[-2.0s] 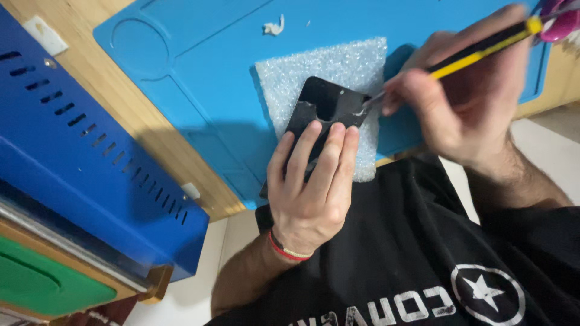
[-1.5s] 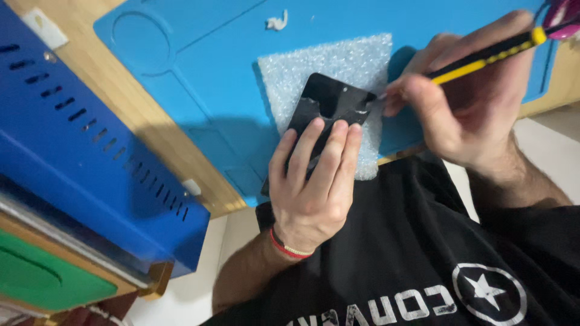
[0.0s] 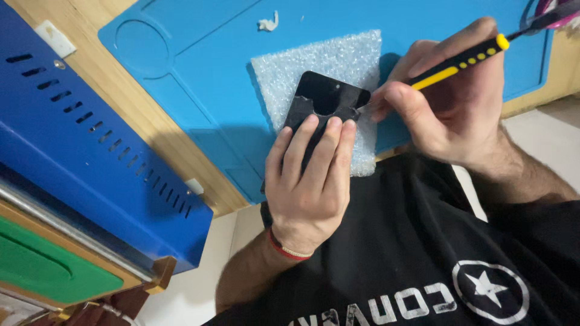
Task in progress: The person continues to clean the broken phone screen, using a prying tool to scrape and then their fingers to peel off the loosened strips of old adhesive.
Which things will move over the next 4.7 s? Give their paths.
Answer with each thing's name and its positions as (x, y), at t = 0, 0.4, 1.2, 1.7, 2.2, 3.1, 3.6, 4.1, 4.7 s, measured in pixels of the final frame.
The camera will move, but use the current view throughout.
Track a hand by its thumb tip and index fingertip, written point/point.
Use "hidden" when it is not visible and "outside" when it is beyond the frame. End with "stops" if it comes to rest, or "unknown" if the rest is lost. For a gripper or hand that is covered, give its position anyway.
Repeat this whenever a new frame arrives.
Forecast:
yellow and black prying tool: (450, 68) (458, 55) (435, 61) (437, 58) (438, 58) (438, 59) (466, 64) (461, 58) (452, 71)
left hand: (346, 136)/(353, 126) (345, 138)/(354, 126) (343, 142)/(353, 127) (343, 144)/(353, 126) (346, 145)/(354, 127) (346, 160)/(339, 140) (334, 154)/(338, 137) stops
right hand: (388, 85)/(428, 65) (391, 77)/(422, 51) (375, 81)/(412, 57) (378, 78)/(416, 55) (376, 76)/(411, 57) (374, 76)/(408, 55) (400, 82)/(446, 61) (402, 80)/(442, 58) (393, 89)/(430, 66)

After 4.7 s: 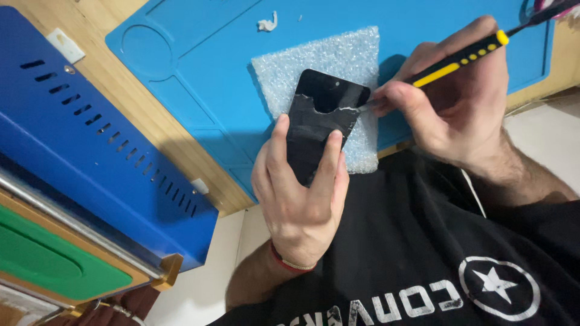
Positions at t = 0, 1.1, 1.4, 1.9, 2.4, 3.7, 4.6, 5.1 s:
yellow and black prying tool: (449, 66) (454, 64) (473, 43) (465, 46) (454, 56) (431, 78) (442, 65) (441, 67)
right hand: (390, 86)/(426, 61) (395, 84)/(426, 66) (412, 61)/(444, 45) (402, 60)/(438, 49) (391, 70)/(427, 53) (371, 88)/(412, 69) (378, 77)/(414, 63) (381, 80)/(421, 68)

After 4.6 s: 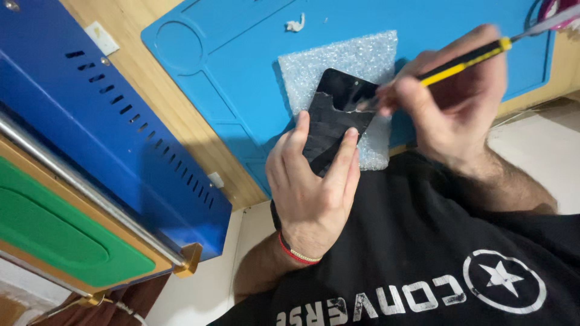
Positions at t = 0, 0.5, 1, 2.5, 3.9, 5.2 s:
yellow and black prying tool: (457, 66) (456, 68) (458, 67) (480, 63) (466, 72) (497, 53)
left hand: (351, 146)/(353, 131) (354, 145)/(355, 130) (353, 147)/(354, 131) (351, 144)/(354, 131) (350, 143)/(353, 131) (343, 132)/(342, 127)
right hand: (397, 76)/(431, 64) (400, 79)/(437, 68) (405, 78)/(436, 65) (422, 73)/(454, 60) (413, 92)/(442, 75) (459, 67)/(459, 69)

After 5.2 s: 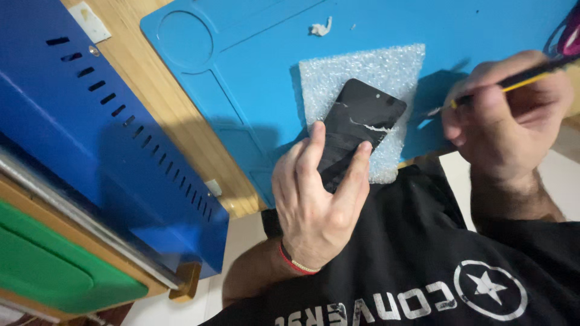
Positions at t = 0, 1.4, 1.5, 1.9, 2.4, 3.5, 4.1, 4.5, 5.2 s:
yellow and black prying tool: (526, 77) (459, 90) (470, 83) (457, 88) (454, 82) (461, 74) (460, 77) (467, 58) (445, 45)
right hand: (485, 88)/(482, 89) (407, 90)/(406, 98) (422, 82)/(413, 94) (408, 88)/(408, 103) (403, 84)/(406, 97) (414, 74)/(412, 86) (408, 72)/(405, 86) (412, 56)/(415, 76) (398, 51)/(398, 73)

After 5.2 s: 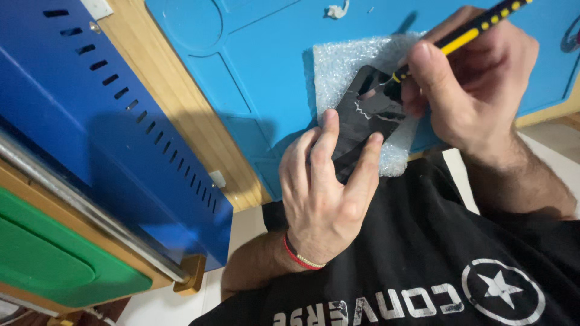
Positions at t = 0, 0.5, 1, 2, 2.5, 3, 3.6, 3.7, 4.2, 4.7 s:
yellow and black prying tool: (464, 34) (457, 35) (459, 44) (457, 39) (447, 45) (454, 45) (463, 34) (448, 42) (452, 45) (455, 48)
right hand: (415, 40)/(412, 64) (411, 40)/(412, 64) (406, 51)/(411, 77) (404, 45)/(403, 66) (392, 50)/(394, 68) (398, 50)/(400, 67) (409, 37)/(411, 62) (392, 51)/(398, 70) (395, 53)/(400, 67) (398, 52)/(403, 83)

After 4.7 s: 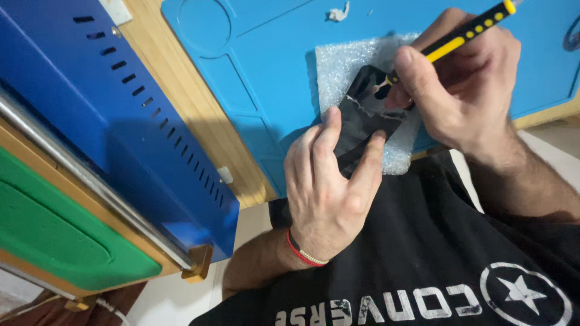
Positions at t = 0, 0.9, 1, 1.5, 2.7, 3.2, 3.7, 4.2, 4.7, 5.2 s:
yellow and black prying tool: (453, 39) (457, 41) (454, 42) (452, 49) (448, 16) (449, 21) (445, 21) (441, 29) (437, 25) (444, 23)
right hand: (397, 46)/(404, 76) (403, 47)/(409, 67) (399, 50)/(404, 67) (400, 54)/(404, 78) (400, 30)/(399, 52) (395, 34)/(397, 57) (395, 33)/(398, 57) (388, 43)/(391, 63) (385, 42)/(392, 59) (393, 41)/(395, 60)

